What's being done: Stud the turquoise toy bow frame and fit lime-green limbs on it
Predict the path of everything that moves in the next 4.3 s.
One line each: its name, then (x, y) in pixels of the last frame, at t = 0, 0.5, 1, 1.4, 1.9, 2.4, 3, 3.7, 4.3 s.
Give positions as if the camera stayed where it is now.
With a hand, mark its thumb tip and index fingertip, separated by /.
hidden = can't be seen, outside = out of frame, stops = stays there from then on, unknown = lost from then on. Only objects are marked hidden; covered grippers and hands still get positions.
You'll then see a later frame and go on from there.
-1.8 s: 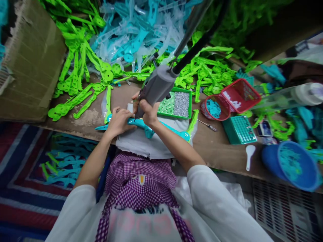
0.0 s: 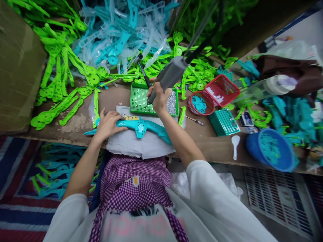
grey electric screwdriver: (168, 77) (162, 74) (163, 74) (164, 75) (168, 73) (203, 106) (174, 104) (185, 79) (173, 77)
left hand: (127, 126)/(125, 120) (126, 126)/(125, 120) (127, 127)/(125, 120) (127, 126)/(125, 120) (127, 127)/(125, 120) (132, 129)/(133, 121) stops
right hand: (156, 81)/(147, 82) (150, 80)/(143, 83) (150, 80)/(144, 84) (151, 79)/(145, 84) (155, 77)/(147, 80) (182, 113)/(169, 108) (158, 114)/(155, 116) (165, 86)/(157, 87) (160, 83)/(151, 85)

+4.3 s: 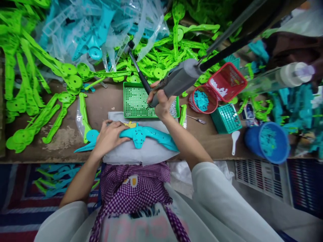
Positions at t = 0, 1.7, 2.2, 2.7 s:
grey electric screwdriver: (175, 81) hidden (163, 105) (198, 82)

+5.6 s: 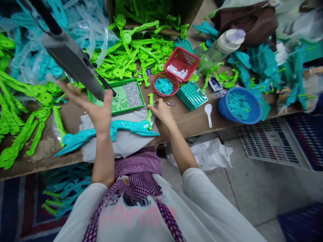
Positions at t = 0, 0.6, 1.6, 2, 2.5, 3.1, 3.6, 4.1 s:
grey electric screwdriver: hidden (29, 70) (94, 64) (127, 62) (131, 68) (141, 60) (172, 94) (160, 100)
right hand: (149, 105)/(155, 103) (162, 101)/(162, 104) (84, 91)/(90, 85) (112, 72)/(113, 79) (119, 75)/(115, 81) (129, 69)/(123, 72) (159, 105)/(142, 104) (144, 112)/(142, 114)

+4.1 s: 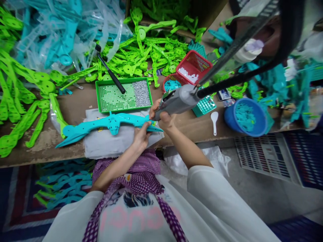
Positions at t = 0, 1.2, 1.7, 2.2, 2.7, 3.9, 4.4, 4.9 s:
grey electric screwdriver: (177, 102) (137, 75) (177, 68) (188, 126) (191, 121) (182, 126) (180, 132) (145, 94)
left hand: (151, 122)/(148, 122) (157, 127)/(157, 129) (159, 131)/(158, 135) (159, 132)/(158, 136) (159, 132)/(159, 136) (161, 133)/(159, 136) (160, 134)/(159, 136) (138, 136)/(129, 119)
right hand: (160, 113)/(154, 114) (125, 80)/(120, 87) (160, 87)/(144, 81) (175, 140)/(153, 125) (179, 133)/(159, 121) (169, 137)/(154, 126) (166, 141)/(154, 127) (138, 118)/(139, 94)

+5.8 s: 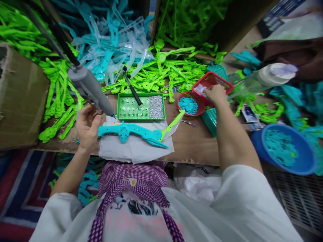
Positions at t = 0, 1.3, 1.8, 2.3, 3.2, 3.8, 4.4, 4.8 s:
grey electric screwdriver: (91, 89) (98, 73) stops
turquoise toy bow with lime-green limbs: (124, 131) (127, 131) (126, 133) (127, 133) (130, 134) (125, 131) (118, 129) (129, 133)
left hand: (100, 115)/(94, 106) (84, 138)/(81, 135) (85, 138)/(81, 135) (85, 138)/(82, 136) (82, 148)/(83, 146) (83, 147)/(81, 144) (66, 142)/(67, 140) (79, 133)/(71, 134)

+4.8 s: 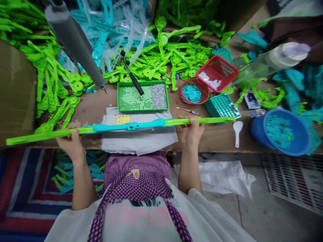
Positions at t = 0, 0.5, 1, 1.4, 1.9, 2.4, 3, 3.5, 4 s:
turquoise toy bow with lime-green limbs: (131, 126) (134, 123) (136, 121) (140, 135) (138, 137) (136, 133) (135, 130) (121, 130) (123, 130)
left hand: (79, 128)/(69, 129) (78, 123)/(76, 124) (79, 118)/(76, 121) (71, 138)/(63, 136) (67, 143)/(59, 142) (61, 138)/(58, 139) (68, 133)/(59, 137) (167, 136)/(164, 129) (169, 136)/(166, 132)
right hand: (190, 117)/(193, 119) (192, 120)/(195, 120) (196, 114)/(197, 115) (130, 175)/(127, 175) (100, 143)/(99, 137) (98, 147)/(88, 133) (225, 119)/(208, 123) (240, 123)/(218, 123) (245, 122)/(219, 124)

